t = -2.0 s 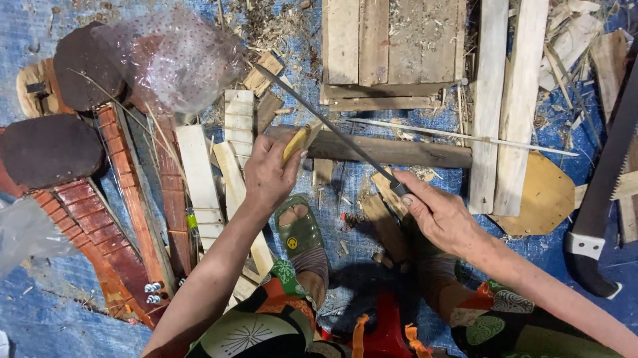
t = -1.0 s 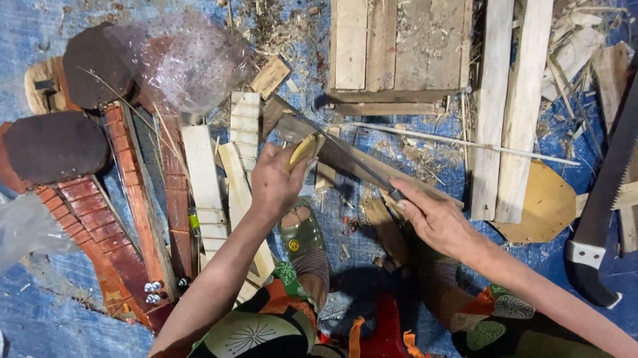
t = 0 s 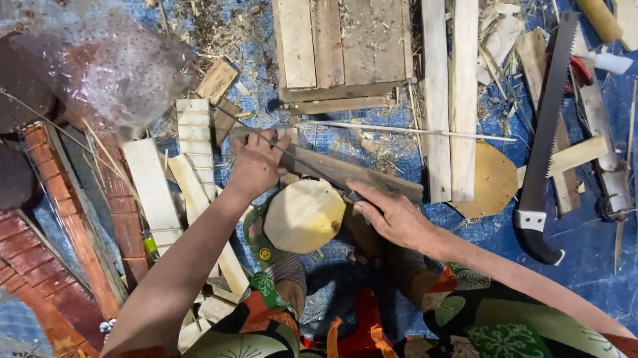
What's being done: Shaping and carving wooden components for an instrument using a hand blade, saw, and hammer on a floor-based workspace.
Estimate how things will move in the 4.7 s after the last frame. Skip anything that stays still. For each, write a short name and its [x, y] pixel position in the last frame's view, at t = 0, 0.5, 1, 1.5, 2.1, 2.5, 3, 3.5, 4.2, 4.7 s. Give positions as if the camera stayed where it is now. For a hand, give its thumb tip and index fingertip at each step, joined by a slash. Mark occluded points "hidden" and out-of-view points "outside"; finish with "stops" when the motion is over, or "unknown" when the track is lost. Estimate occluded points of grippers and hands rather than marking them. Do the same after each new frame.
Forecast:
round yellow wooden disc: [305, 215] [305, 215] [305, 215] [299, 196] [244, 190] [243, 193] [243, 182] [239, 170] [250, 181] [238, 188]
hooked machete with wooden handle: [319, 175] [313, 182] [327, 165] [320, 162] [319, 168] [308, 169] [315, 172] [307, 153] [308, 158] [309, 169]
dark brown wooden plank: [327, 169] [321, 143] [292, 151] stops
left hand: [285, 169]/[288, 137] [274, 174]/[264, 144] [312, 205]/[280, 178] [326, 221]/[327, 176] [272, 193]/[270, 177] [259, 196]/[255, 177] [266, 179]/[261, 165] [258, 166]/[252, 163] [259, 172]/[254, 159] [256, 173]/[254, 162]
right hand: [362, 205]/[348, 184] [360, 211]/[346, 189] [371, 208]/[360, 182] [360, 207]/[353, 182] [367, 211]/[355, 183] [353, 206]/[341, 185] [358, 209]/[346, 187] [360, 200]/[349, 173] [355, 200]/[344, 176] [346, 203]/[335, 180]

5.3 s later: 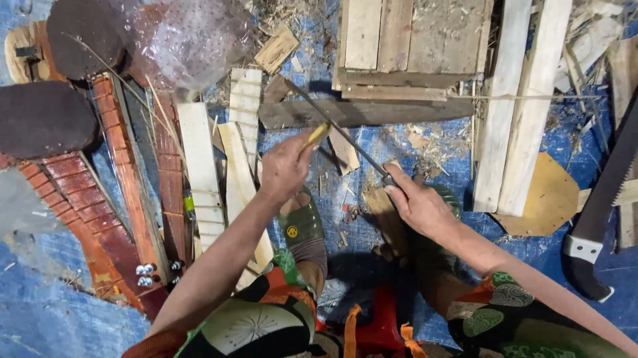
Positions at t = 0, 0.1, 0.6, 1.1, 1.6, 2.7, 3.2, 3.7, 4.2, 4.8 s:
hooked machete with wooden handle: [357, 148] [354, 146] [357, 146] [357, 135] [360, 147] [370, 142] [373, 125] [361, 135] [367, 144] [381, 125]
right hand: [391, 190]/[385, 164] [392, 191]/[385, 165] [393, 190]/[386, 162] [402, 181]/[390, 152] [393, 187]/[385, 163] [404, 184]/[400, 156] [425, 194]/[419, 155] [404, 190]/[397, 166] [405, 192]/[399, 165] [415, 171]/[407, 169]

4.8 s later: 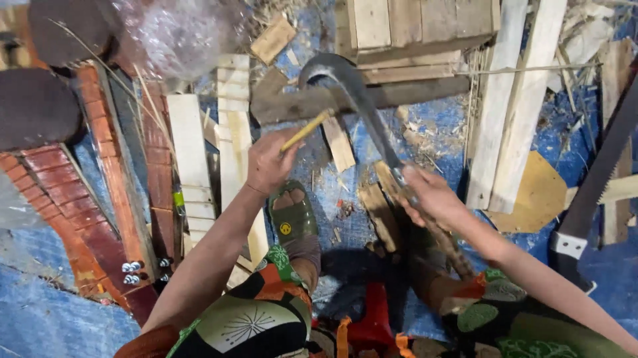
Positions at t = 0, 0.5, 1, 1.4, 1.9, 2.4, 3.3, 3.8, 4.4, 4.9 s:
round yellow wooden disc: [304, 131] [296, 123] [303, 123] [318, 131] [298, 120] [294, 124] [281, 127] [306, 130] [308, 115] [304, 119]
hooked machete with wooden handle: [371, 119] [354, 139] [350, 134] [360, 126] [369, 104] [366, 120] [353, 140] [359, 142] [360, 123] [369, 109]
left hand: [299, 140]/[300, 134] [295, 132]/[290, 129] [303, 133]/[296, 132] [312, 146]/[313, 127] [295, 134]/[290, 120] [289, 134]/[285, 124] [278, 133]/[272, 129] [302, 145]/[296, 132] [310, 125]/[299, 120] [306, 126]/[292, 127]
right hand: [405, 165]/[396, 163] [384, 181]/[383, 159] [383, 177]/[380, 158] [391, 171]/[388, 158] [409, 173]/[409, 130] [394, 169]/[388, 157] [385, 182]/[381, 158] [389, 189]/[386, 164] [401, 180]/[396, 159] [404, 171]/[401, 150]

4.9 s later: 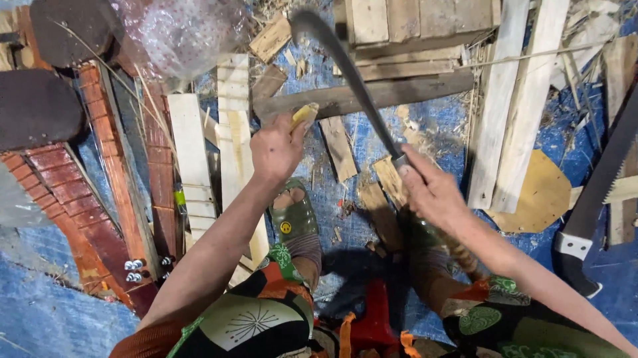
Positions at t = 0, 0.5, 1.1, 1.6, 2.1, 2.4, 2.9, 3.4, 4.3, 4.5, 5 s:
round yellow wooden disc: [303, 117] [301, 126] [293, 125] [253, 144] [228, 141] [221, 143] [205, 138] [189, 136] [235, 225] [231, 222] [243, 189]
hooked machete with wooden handle: [369, 107] [348, 146] [362, 154] [372, 195] [353, 211] [353, 211] [353, 211] [353, 211] [353, 211] [353, 211] [370, 213]
dark brown wooden plank: [363, 96] [363, 96] [363, 96] [363, 96] [369, 92] [360, 104] [359, 118] [365, 120] [363, 99] [367, 121] [386, 129]
left hand: [306, 125]/[292, 125] [304, 128]/[292, 131] [300, 131]/[285, 127] [230, 119]/[226, 120] [199, 120]/[193, 120] [183, 122]/[182, 122] [163, 117]/[165, 119] [141, 120]/[146, 125] [245, 193]/[247, 171] [236, 185]/[238, 176] [238, 173]/[228, 159]
right hand: [405, 169]/[401, 148] [386, 184]/[380, 171] [401, 204]/[409, 172] [412, 239]/[421, 218] [389, 117]/[381, 92] [388, 124]/[388, 84] [393, 129]/[388, 99] [334, 191]/[331, 155] [397, 119]/[395, 92] [399, 139]/[393, 107] [418, 231]/[416, 206]

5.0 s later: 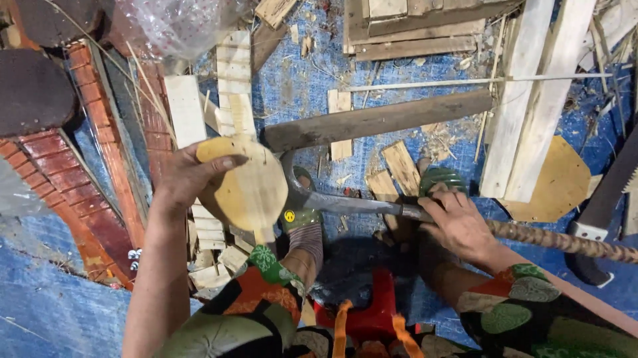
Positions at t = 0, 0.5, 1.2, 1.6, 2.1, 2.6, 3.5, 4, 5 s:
round yellow wooden disc: [242, 183] [158, 121] [331, 123] [337, 125] [355, 136] [366, 148] [358, 134] [366, 131] [370, 132]
hooked machete with wooden handle: [374, 207] [428, 186] [515, 153] [480, 192] [445, 196] [449, 214] [437, 198] [433, 197] [450, 196]
left hand: [237, 166]/[227, 152] [147, 112]/[110, 82] [336, 132]/[328, 116] [335, 133]/[324, 116] [357, 150]/[351, 139] [363, 155]/[351, 160] [362, 145]/[356, 132] [367, 142]/[358, 140] [368, 144]/[363, 132]
right hand: [423, 225]/[421, 199] [460, 214]/[453, 202] [505, 241]/[499, 230] [466, 241]/[475, 221] [457, 237]/[457, 206] [451, 231]/[447, 203] [465, 228]/[473, 195] [464, 223]/[461, 197] [461, 214]/[465, 184]

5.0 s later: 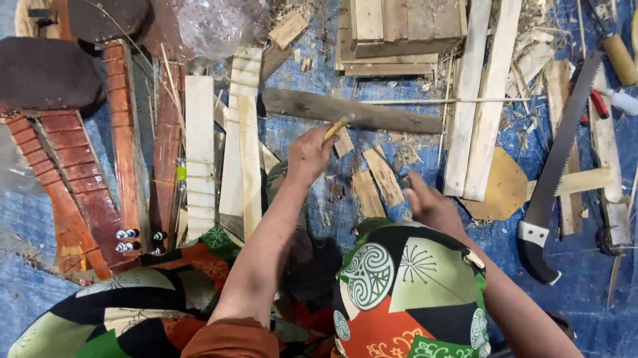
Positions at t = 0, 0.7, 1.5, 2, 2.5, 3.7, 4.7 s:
hooked machete with wooden handle: [392, 159] [389, 143] [369, 141] [368, 147] [366, 142] [381, 116] [382, 147]
right hand: [405, 192]/[408, 171] [406, 193]/[409, 181] [400, 193]/[402, 175] [402, 189]/[393, 188] [394, 194]/[397, 180] [414, 191]/[411, 166] [399, 186]/[400, 171]

